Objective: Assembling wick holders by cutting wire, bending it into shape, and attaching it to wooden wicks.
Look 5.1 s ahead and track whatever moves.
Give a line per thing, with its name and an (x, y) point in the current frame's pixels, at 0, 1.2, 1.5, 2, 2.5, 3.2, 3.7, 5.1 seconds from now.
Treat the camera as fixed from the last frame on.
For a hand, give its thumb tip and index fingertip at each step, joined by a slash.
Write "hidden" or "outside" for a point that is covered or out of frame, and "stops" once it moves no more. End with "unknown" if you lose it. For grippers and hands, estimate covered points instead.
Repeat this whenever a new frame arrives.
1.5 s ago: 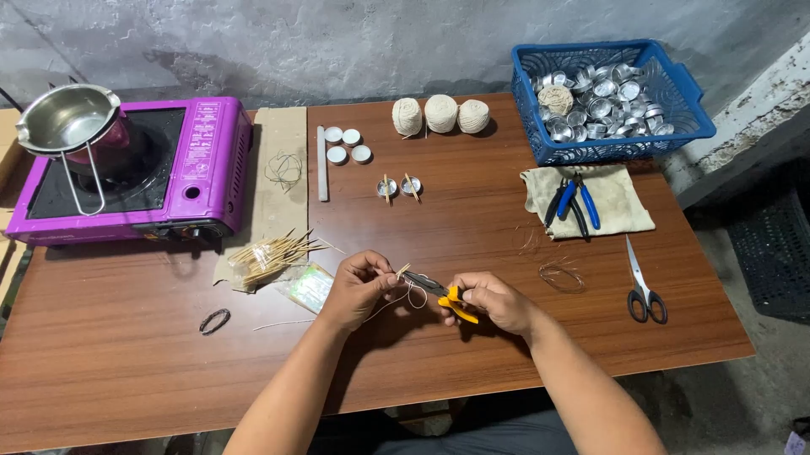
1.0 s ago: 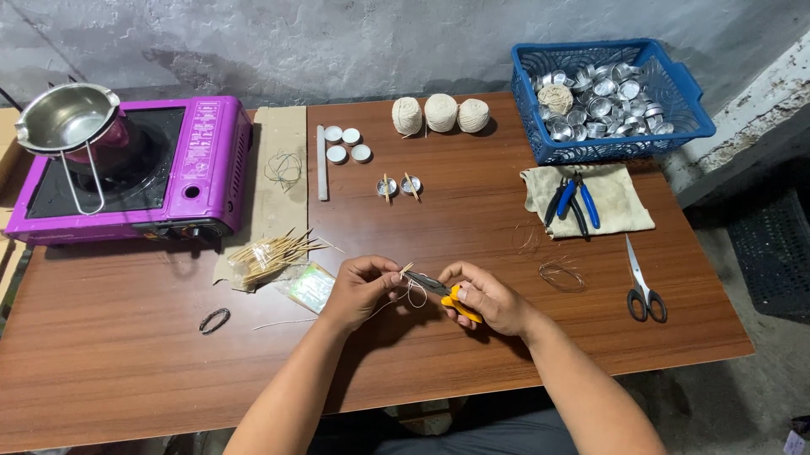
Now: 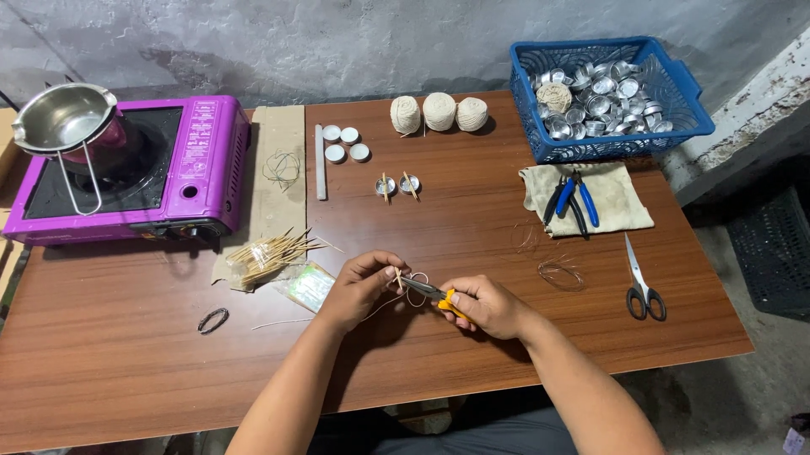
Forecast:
yellow-handled needle-nose pliers: (444, 298) (443, 283) (441, 285) (442, 281) (439, 280) (441, 287) (452, 260) (464, 253)
wooden stick wick holder with wire and string: (400, 277) (403, 262) (397, 256) (400, 253) (397, 249) (397, 252) (382, 247) (425, 273)
left hand: (396, 268)/(402, 262) (405, 267)/(405, 259) (403, 265)/(401, 258) (403, 267)/(396, 256) (399, 261)/(397, 252) (402, 260)/(403, 257) (384, 252)/(384, 249) (425, 276)/(425, 270)
right hand: (451, 297)/(436, 309) (447, 288)/(432, 289) (446, 288)/(431, 289) (448, 285)/(432, 285) (442, 285)/(431, 278) (445, 288)/(427, 284) (456, 268)/(468, 267) (426, 278)/(423, 274)

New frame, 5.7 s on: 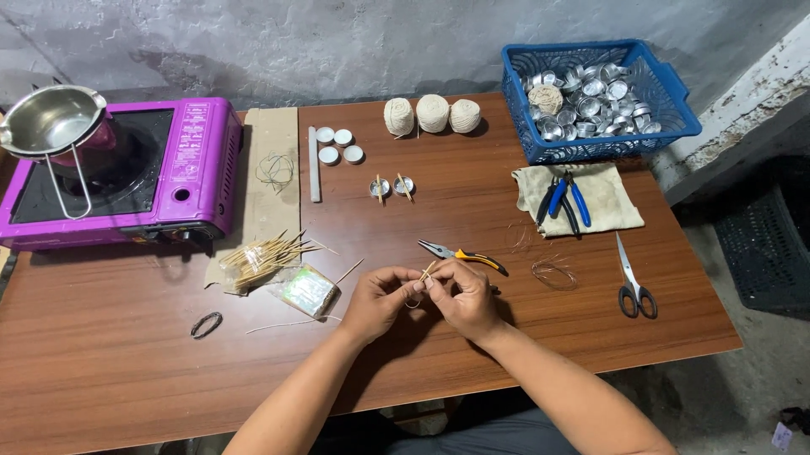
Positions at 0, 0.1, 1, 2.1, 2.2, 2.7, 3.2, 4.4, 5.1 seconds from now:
yellow-handled needle-nose pliers: (458, 254) (458, 254) (458, 254) (458, 254) (458, 254) (456, 261) (454, 262) (444, 297) (445, 299)
wooden stick wick holder with wire and string: (425, 273) (425, 273) (427, 278) (422, 278) (419, 277) (403, 269) (395, 267) (396, 275) (397, 278)
left hand: (425, 283)/(423, 274) (423, 282)/(422, 273) (429, 289)/(428, 279) (424, 282)/(423, 276) (422, 281)/(422, 277) (408, 275)/(408, 272) (399, 268)/(398, 267) (399, 273)/(399, 274) (398, 276)/(398, 277)
right hand: (424, 279)/(429, 284) (425, 276)/(430, 282) (431, 280)/(432, 283) (424, 281)/(426, 285) (424, 282)/(424, 283) (456, 280)/(453, 251) (459, 260)/(456, 259) (453, 279)/(451, 299) (451, 282)/(449, 301)

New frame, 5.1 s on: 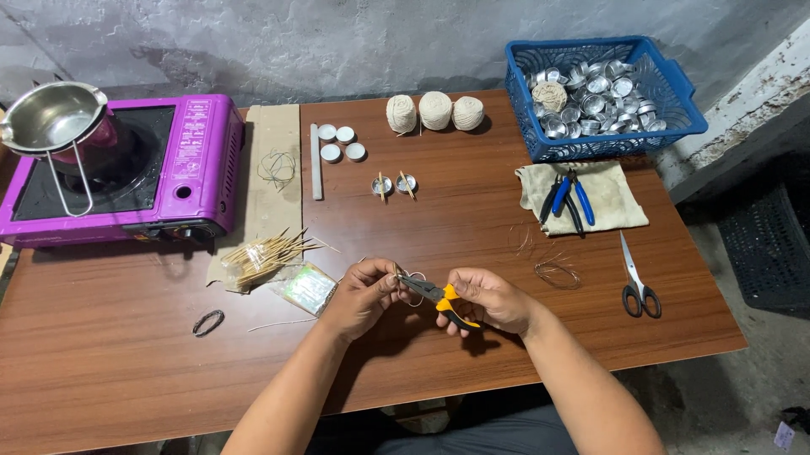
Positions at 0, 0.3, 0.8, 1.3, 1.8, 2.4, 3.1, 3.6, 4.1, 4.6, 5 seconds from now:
yellow-handled needle-nose pliers: (445, 298) (451, 278) (456, 257) stops
wooden stick wick holder with wire and string: (397, 277) (385, 263) (393, 262) (412, 273) (424, 279) (424, 276) (425, 274) (419, 273) (420, 274) (423, 279) (426, 282)
left hand: (399, 275)/(399, 276) (388, 264)/(389, 265) (395, 267)/(395, 265) (411, 274)/(411, 271) (421, 282)/(422, 279) (424, 279)/(425, 275) (423, 281)/(425, 270) (420, 279)/(421, 271) (423, 279)/(423, 271) (424, 285)/(425, 275) (426, 289)/(427, 278)
right hand: (452, 281)/(450, 301) (460, 270)/(461, 284) (455, 273)/(468, 267) (434, 278)/(436, 262) (429, 279)/(424, 274) (426, 281)/(429, 284) (429, 281)/(432, 285) (427, 279)/(429, 280) (425, 285)/(426, 288) stops

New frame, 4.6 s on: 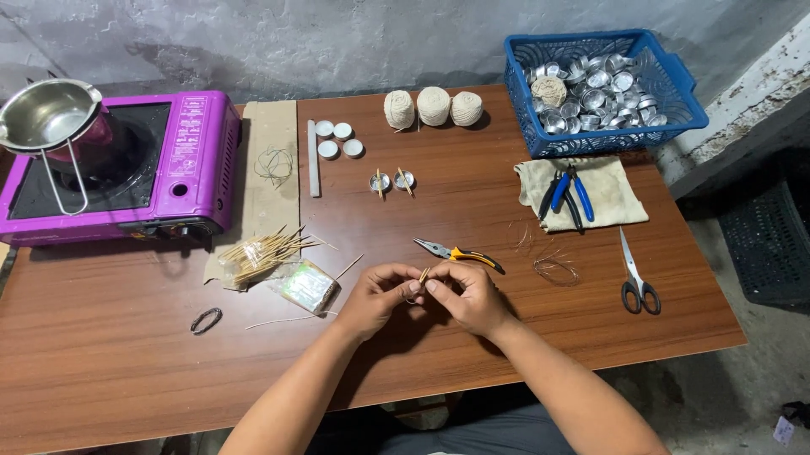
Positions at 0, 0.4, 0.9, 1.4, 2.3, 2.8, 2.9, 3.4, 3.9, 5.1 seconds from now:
yellow-handled needle-nose pliers: (454, 253) (454, 253) (454, 253) (454, 253) (454, 253) (454, 253) (454, 253) (458, 258) (450, 273) (434, 276)
wooden stick wick holder with wire and string: (423, 277) (425, 280) (424, 278) (418, 269) (427, 273) (420, 270) (415, 268) (402, 264) (394, 262) (385, 252)
left hand: (423, 282)/(425, 272) (425, 287)/(426, 275) (424, 288)/(420, 275) (419, 275)/(412, 265) (429, 286)/(426, 280) (425, 279)/(424, 277) (421, 277)/(420, 274) (405, 274)/(403, 275) (394, 265)/(394, 267) (385, 257)/(386, 258)
right hand: (424, 280)/(422, 285) (425, 281)/(424, 284) (431, 276)/(427, 275) (423, 280)/(421, 273) (431, 280)/(433, 282) (427, 279)/(428, 280) (430, 277)/(428, 270) (459, 272)/(460, 246) (460, 267)/(459, 281) (443, 273)/(450, 283)

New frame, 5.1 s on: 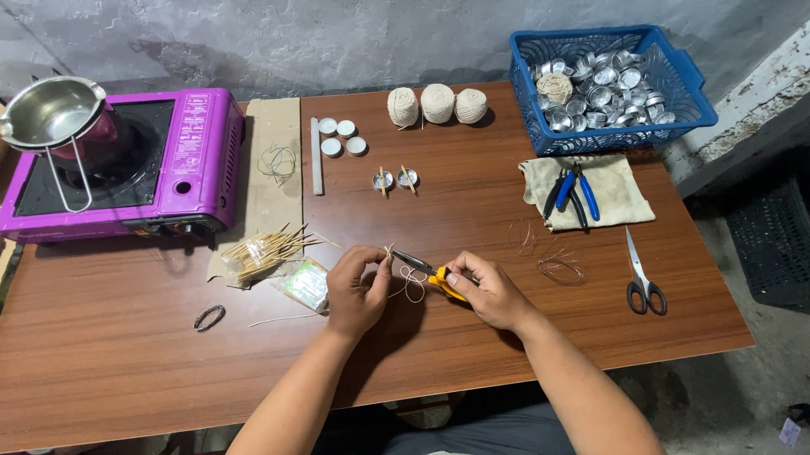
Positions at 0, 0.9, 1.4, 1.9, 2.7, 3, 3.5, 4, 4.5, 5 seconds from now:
wooden stick wick holder with wire and string: (389, 252) (388, 251) (392, 252) (389, 251) (397, 265) (399, 264) (396, 278) (392, 271) (399, 255) (396, 260)
left hand: (388, 256)/(390, 258) (386, 257)/(387, 255) (392, 259)/(392, 258) (392, 259)/(392, 261) (395, 269)/(392, 267) (395, 278)/(397, 257) (392, 260)/(393, 258) (396, 262)/(403, 260) (405, 274)/(401, 258) (405, 273)/(397, 259)
right hand: (447, 272)/(454, 282) (442, 279)/(443, 283) (439, 284)/(421, 281) (432, 292)/(433, 264) (440, 286)/(443, 267) (445, 283)/(445, 264) (435, 289)/(437, 270) (436, 291)/(436, 272) (440, 283)/(444, 264) (438, 284)/(442, 263)

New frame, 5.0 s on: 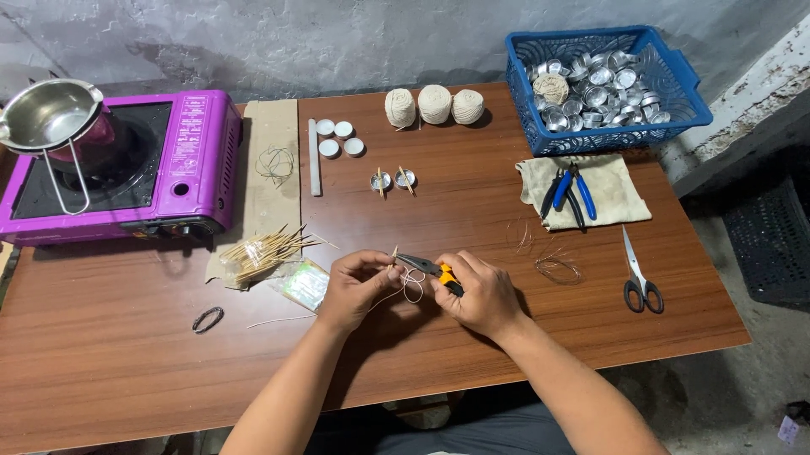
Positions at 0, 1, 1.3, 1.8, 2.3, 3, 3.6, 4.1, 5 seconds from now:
left hand: (401, 273)/(394, 260) (375, 272)/(405, 265) (386, 287)/(404, 258) (402, 293)/(395, 236) (397, 286)/(406, 264) (398, 259)/(404, 263) (391, 260)/(397, 268) (402, 263)/(396, 256) (392, 256)/(391, 249)

